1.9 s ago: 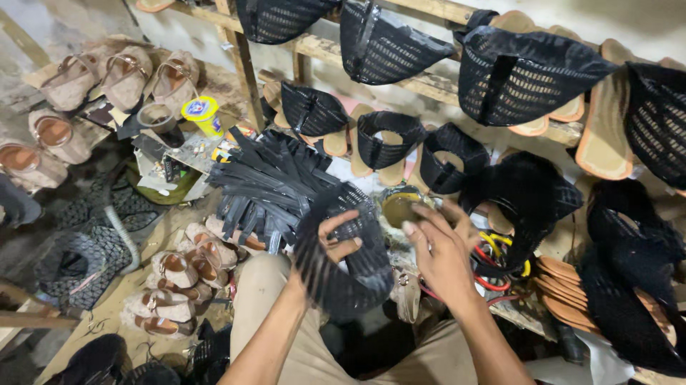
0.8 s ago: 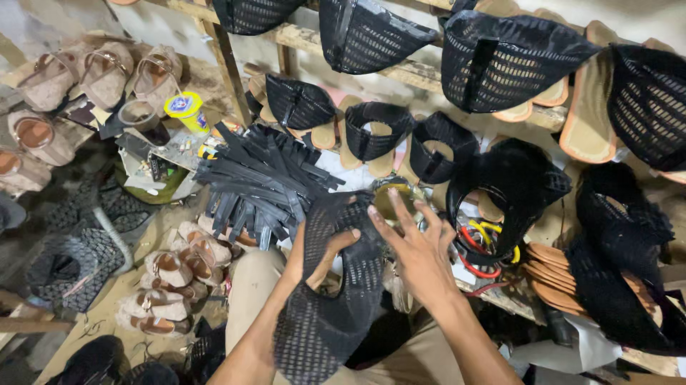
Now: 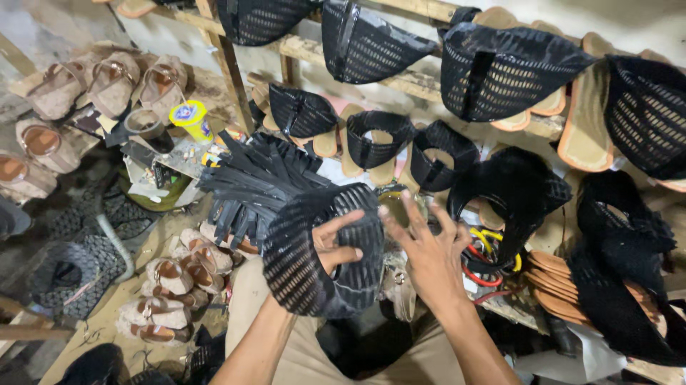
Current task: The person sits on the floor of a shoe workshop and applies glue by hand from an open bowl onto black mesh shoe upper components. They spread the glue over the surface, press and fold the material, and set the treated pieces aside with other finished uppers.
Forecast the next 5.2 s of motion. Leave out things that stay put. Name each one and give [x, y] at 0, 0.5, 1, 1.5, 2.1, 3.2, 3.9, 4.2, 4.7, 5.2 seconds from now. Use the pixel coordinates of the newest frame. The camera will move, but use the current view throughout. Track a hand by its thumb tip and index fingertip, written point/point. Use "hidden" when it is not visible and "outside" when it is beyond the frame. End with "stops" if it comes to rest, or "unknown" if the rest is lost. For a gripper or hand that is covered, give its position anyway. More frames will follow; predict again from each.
black mesh shoe upper: [322, 257] [322, 285] [353, 283] [339, 281] [338, 286] [345, 259] [349, 272] [339, 264] [344, 275] [341, 260]
left hand: [356, 256]/[363, 214] [351, 242]/[347, 204] [351, 240]/[336, 207] [345, 238]/[338, 204] [348, 234]/[344, 205] [353, 241]/[347, 234] [356, 247]/[356, 234] [344, 235]/[330, 231] [349, 245]/[340, 240] [340, 240]/[331, 239]
right hand: [421, 249]/[384, 214] [411, 269]/[374, 245] [381, 251]/[397, 210] [396, 223]/[400, 218] [407, 261]/[374, 235] [385, 243]/[396, 205] [405, 249]/[372, 220] [409, 256]/[375, 235] [407, 256]/[369, 219] [399, 247]/[389, 223]

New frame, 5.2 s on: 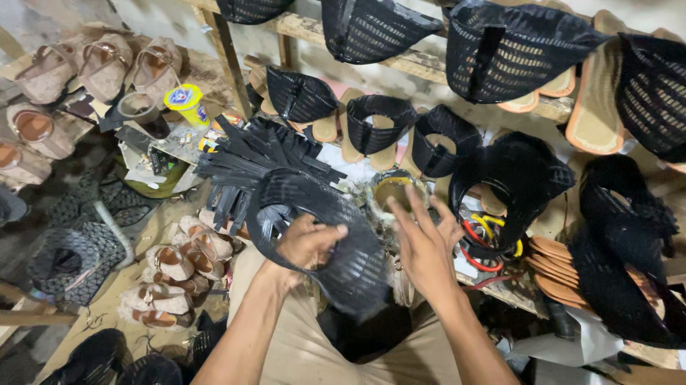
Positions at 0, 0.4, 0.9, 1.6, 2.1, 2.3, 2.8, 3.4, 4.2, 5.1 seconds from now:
black mesh shoe upper: [341, 246] [338, 245] [340, 244] [339, 246] [327, 217] [326, 217] [318, 217] [314, 216] [308, 213] [303, 214]
left hand: [340, 226]/[332, 225] [341, 221]/[331, 228] [342, 217]/[333, 225] [348, 235]/[337, 246] [348, 227]/[355, 226] [345, 229]/[352, 231] [340, 229]/[347, 230] [340, 232]/[351, 222] [338, 219]/[347, 214] [337, 222]/[344, 212]
right hand: [400, 234]/[389, 210] [392, 217]/[390, 210] [411, 241]/[373, 222] [405, 239]/[367, 217] [399, 230]/[407, 212] [406, 239]/[378, 213] [415, 244]/[378, 220] [396, 236]/[378, 210] [387, 217]/[397, 192] [406, 241]/[369, 219]

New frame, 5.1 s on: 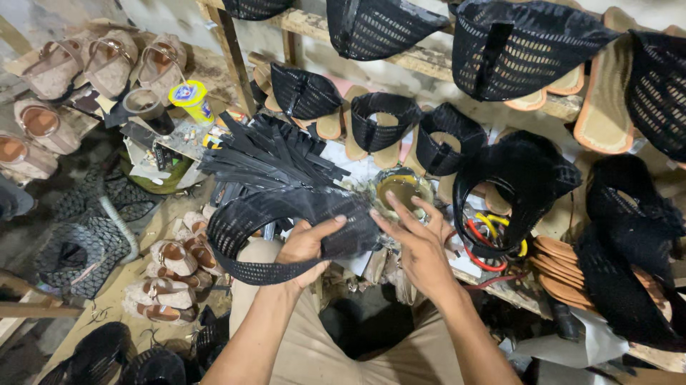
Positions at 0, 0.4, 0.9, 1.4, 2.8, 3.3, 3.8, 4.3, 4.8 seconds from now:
black mesh shoe upper: [305, 212] [305, 213] [299, 217] [312, 204] [311, 203] [323, 224] [334, 213] [330, 211] [324, 205]
left hand: [340, 220]/[347, 210] [342, 214]/[349, 207] [328, 193]/[332, 175] [351, 217]/[345, 229] [350, 218]/[335, 230] [336, 207]/[333, 218] [350, 219]/[352, 216] [349, 217]/[351, 210] [353, 223]/[353, 216]
right hand: [409, 240]/[372, 217] [401, 248]/[378, 206] [382, 238]/[392, 198] [390, 214]/[403, 186] [396, 239]/[374, 198] [388, 211]/[397, 197] [386, 231]/[378, 201] [401, 242]/[373, 213] [389, 221]/[405, 190]

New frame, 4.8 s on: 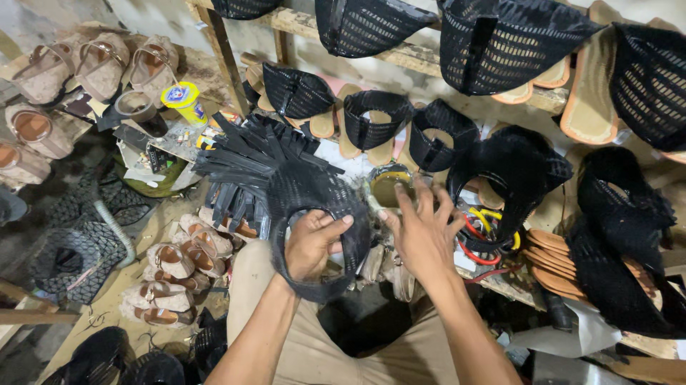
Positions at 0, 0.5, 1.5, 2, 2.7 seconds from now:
left hand: [348, 221]/[348, 214] [348, 220]/[347, 211] [356, 231]/[335, 231] [338, 214]/[336, 206] [346, 224]/[351, 215]
right hand: [384, 217]/[399, 186] [384, 228]/[372, 206] [399, 233]/[370, 198] [398, 252]/[365, 228] [384, 207]/[396, 186]

